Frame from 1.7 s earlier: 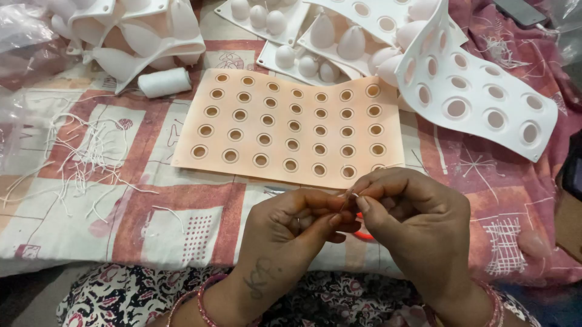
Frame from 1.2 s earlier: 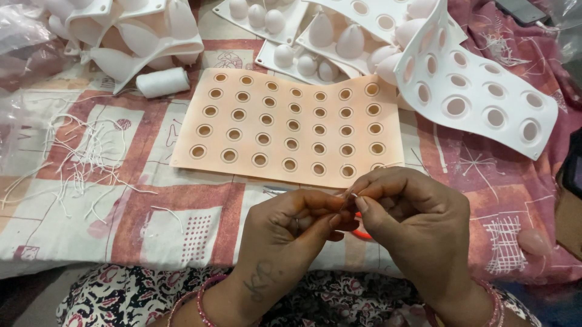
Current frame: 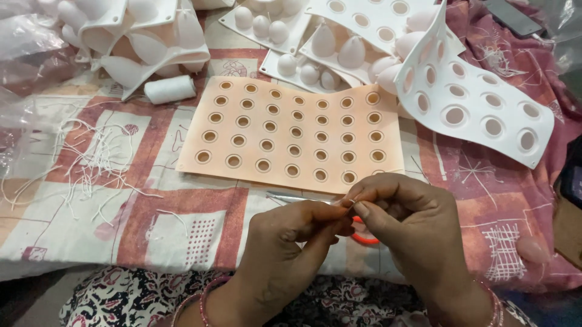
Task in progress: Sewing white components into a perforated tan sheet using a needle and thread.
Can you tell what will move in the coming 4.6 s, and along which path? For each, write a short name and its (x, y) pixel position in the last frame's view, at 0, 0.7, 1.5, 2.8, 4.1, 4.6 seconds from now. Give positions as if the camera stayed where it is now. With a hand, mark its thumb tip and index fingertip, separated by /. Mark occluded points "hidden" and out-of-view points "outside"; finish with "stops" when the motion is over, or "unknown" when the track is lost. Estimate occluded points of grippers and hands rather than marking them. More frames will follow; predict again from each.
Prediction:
tan perforated silicone mold sheet: (296, 134) (296, 134) (296, 134) (292, 123) stops
long metal needle: (347, 208) (326, 237) (366, 193) (337, 207) (336, 185) (325, 134)
short white thread piece: (352, 202) (340, 217) (328, 202) (351, 237) (333, 217) hidden
left hand: (338, 225)/(343, 212) (324, 213)/(340, 184) (322, 203)/(321, 194) (311, 130)/(310, 143) (319, 159)/(317, 154) (323, 165)/(327, 149)
right hand: (363, 207)/(357, 198) (345, 203)/(331, 202) (342, 205)/(333, 193) (348, 221)/(341, 209) (334, 203)/(332, 198) (374, 161)/(378, 142)

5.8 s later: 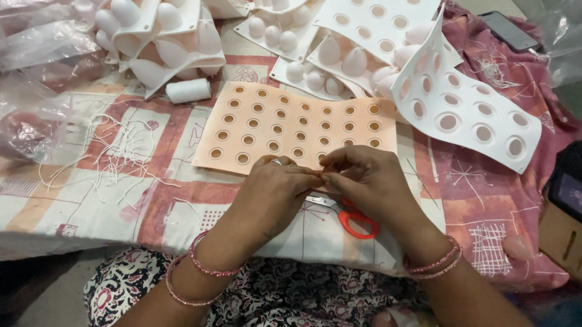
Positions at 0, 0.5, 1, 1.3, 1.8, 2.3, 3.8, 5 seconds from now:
long metal needle: (324, 171) (336, 169) (377, 132) (391, 131) (414, 122) (416, 100) (337, 184) (298, 200)
left hand: (310, 189)/(323, 182) (311, 194)/(323, 185) (313, 193)/(314, 175) (314, 160)/(317, 148) (304, 156)/(296, 128) (217, 132)/(202, 118) (334, 198)/(338, 178) (190, 155)/(185, 151)
right hand: (328, 176)/(325, 164) (343, 155)/(344, 156) (370, 132)/(366, 129) (390, 139)/(411, 104) (392, 139)/(401, 134) (388, 132)/(395, 112) (333, 196)/(334, 193) (314, 202)/(316, 194)

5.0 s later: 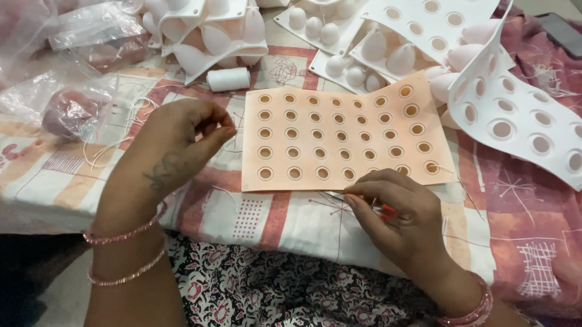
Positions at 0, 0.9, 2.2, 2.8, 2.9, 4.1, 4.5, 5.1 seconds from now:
long metal needle: (335, 194) (368, 186) (354, 184) (354, 168) (354, 167) (354, 152) (368, 164) (360, 161)
short white thread piece: (236, 130) (364, 178) (369, 182) (382, 186) hidden hidden (417, 190) (384, 175)
left hand: (229, 141)/(223, 137) (361, 165)/(365, 164) (361, 186)/(364, 176) (362, 178)/(366, 167) (339, 169)/(369, 154) (352, 159)/(357, 137) (359, 170)/(361, 144) (376, 185)/(379, 175)
right hand: (351, 199)/(353, 191) (377, 194)/(383, 161) (378, 192)/(383, 182) (391, 202)/(394, 190) (414, 232)/(417, 218) unknown

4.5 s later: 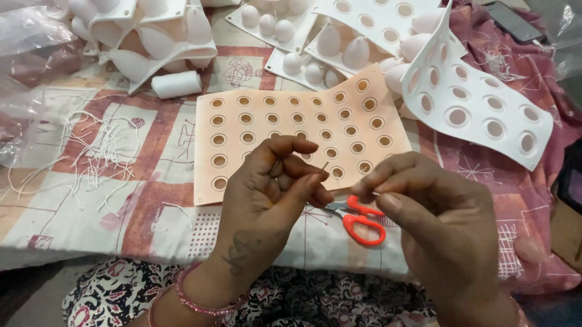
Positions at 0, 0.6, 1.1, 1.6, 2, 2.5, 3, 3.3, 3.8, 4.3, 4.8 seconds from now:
long metal needle: (322, 170) (314, 168) (319, 182) (341, 191) (341, 190) (341, 190) (342, 191) (342, 192) (342, 192) (339, 197) (316, 224)
short white thread piece: (372, 193) (339, 181) (336, 190) (350, 180) (347, 182) (345, 183) (346, 185) (346, 185) (346, 185) (344, 187) (339, 209)
left hand: (314, 178)/(313, 150) (331, 192)/(334, 181) (327, 188)/(323, 189) (330, 196)/(321, 147) (333, 200)/(323, 148) (334, 201)/(325, 150) (335, 202)/(324, 150) (336, 203)/(324, 150) (336, 205)/(327, 153) (333, 205)/(329, 157) (329, 192)/(336, 170)
right hand: (389, 203)/(381, 192) (346, 197)/(349, 181) (346, 196)/(348, 188) (361, 186)/(356, 174) (358, 188)/(354, 180) (356, 190)/(354, 183) (355, 191)/(353, 185) (354, 191)/(353, 185) (355, 192)/(354, 185) (355, 188)/(346, 180) (348, 186)/(333, 179)

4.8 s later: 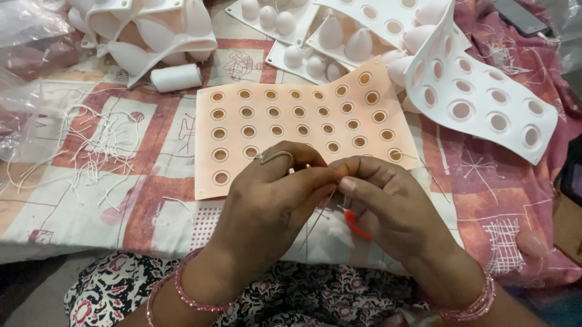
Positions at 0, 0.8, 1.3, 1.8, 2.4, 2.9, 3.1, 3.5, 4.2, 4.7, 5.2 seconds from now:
long metal needle: (317, 220) (332, 210) (352, 210) (367, 163) (371, 160) (379, 149) (453, 103) (368, 168) (318, 188) stops
short white thread piece: (340, 205) (328, 193) (328, 192) (324, 175) (335, 179) (340, 176) (413, 150) (366, 213) (333, 216) stops
left hand: (330, 188)/(338, 166) (318, 183)/(313, 174) (317, 180)/(309, 169) (318, 185)/(312, 172) (315, 184)/(310, 173) (319, 183)/(314, 166) (316, 191)/(312, 169) (305, 174)/(304, 173) (295, 141)/(292, 153) (294, 142)/(295, 152) (295, 143)/(293, 147)
right hand: (349, 183)/(334, 175) (339, 182)/(339, 172) (339, 187)/(327, 170) (343, 176)/(332, 166) (350, 170)/(334, 162) (358, 166)/(353, 149) (422, 132)/(426, 104) (374, 202)/(378, 182) (334, 225)/(329, 210) (333, 223)/(329, 208) (334, 220)/(330, 205)

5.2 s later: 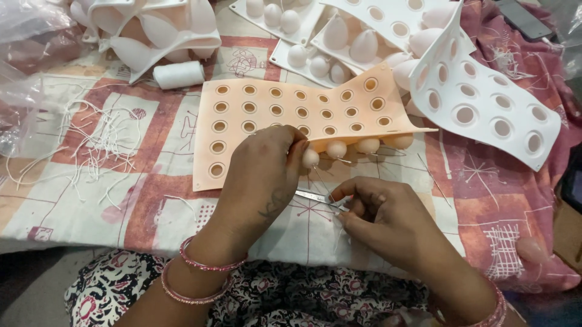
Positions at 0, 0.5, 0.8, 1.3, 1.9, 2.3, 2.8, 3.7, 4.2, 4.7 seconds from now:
long metal needle: (324, 186) (324, 182) (323, 180) (314, 139) (321, 146) (315, 166) (332, 155) (321, 167) (321, 167) (341, 156)
short white thread piece: (338, 214) (336, 226) (327, 202) (318, 189) hidden hidden hidden hidden hidden hidden
left hand: (304, 141)/(302, 145) (308, 149)/(301, 151) (315, 160)/(310, 161) (315, 158)/(314, 151) (317, 165)/(325, 153) (315, 189)/(313, 182) (308, 191)/(312, 182) (303, 175)/(304, 172) (296, 166)/(296, 165) (298, 158)/(295, 154)
right hand: (341, 219)/(336, 204) (339, 211)/(332, 196) (327, 190)/(327, 181) (352, 158)/(355, 139) (331, 149)/(326, 145) (322, 159)/(324, 155) (331, 157)/(336, 154) (328, 165)/(332, 162) (328, 162)/(333, 159) (340, 156)/(342, 155)

